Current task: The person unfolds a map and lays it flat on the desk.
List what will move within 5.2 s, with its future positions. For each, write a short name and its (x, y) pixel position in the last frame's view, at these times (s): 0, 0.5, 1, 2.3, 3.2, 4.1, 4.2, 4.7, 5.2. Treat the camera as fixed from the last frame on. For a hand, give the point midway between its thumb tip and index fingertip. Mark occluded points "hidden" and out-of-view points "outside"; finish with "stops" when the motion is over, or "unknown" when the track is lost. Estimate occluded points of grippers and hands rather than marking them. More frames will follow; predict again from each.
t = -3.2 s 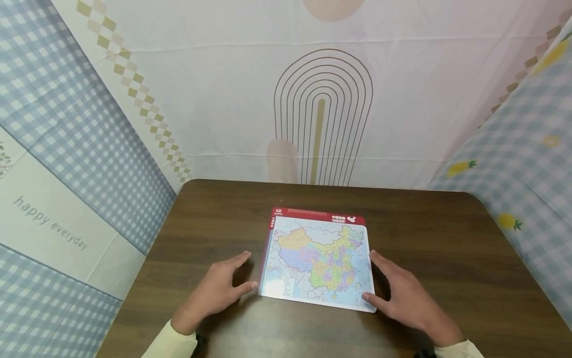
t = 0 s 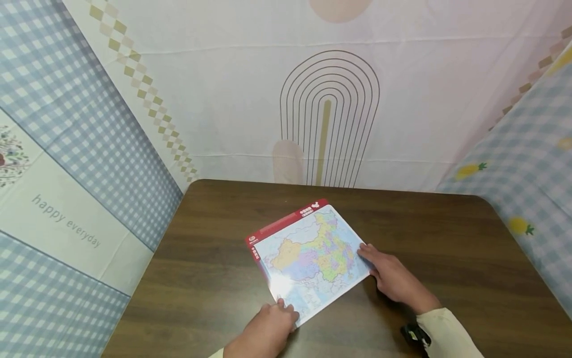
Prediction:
left hand: (291, 330) (296, 317) (260, 253) (258, 245) (256, 257) (262, 280) (264, 284) (266, 286) (267, 280)
right hand: (366, 261) (359, 264) (324, 289) (295, 314) (311, 307) (334, 293) (336, 291) unknown

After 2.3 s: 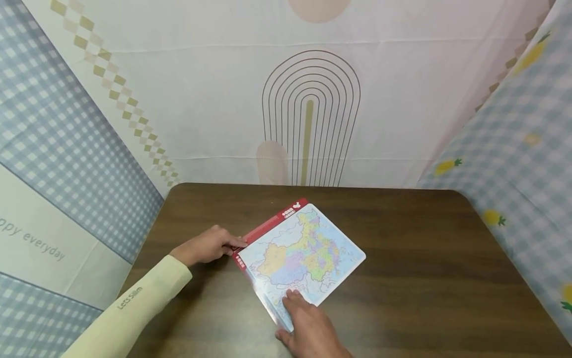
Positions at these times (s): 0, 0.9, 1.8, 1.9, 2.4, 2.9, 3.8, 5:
left hand: (244, 249) (242, 260) (249, 284) (251, 288) (253, 290) (253, 284) stops
right hand: (282, 317) (298, 309) (321, 293) (323, 291) unknown

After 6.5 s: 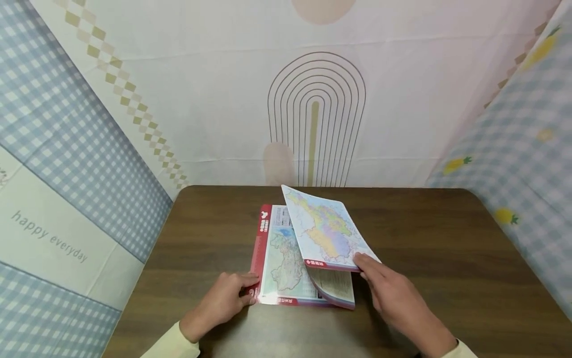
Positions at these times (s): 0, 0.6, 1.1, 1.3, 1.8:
folding map with red border: (311, 249) (324, 247) (357, 250) (367, 256) (358, 262)
left hand: (263, 288) (242, 290) (232, 289) (232, 289) (216, 288)
right hand: (360, 266) (402, 262) (471, 291) (497, 309) (487, 325)

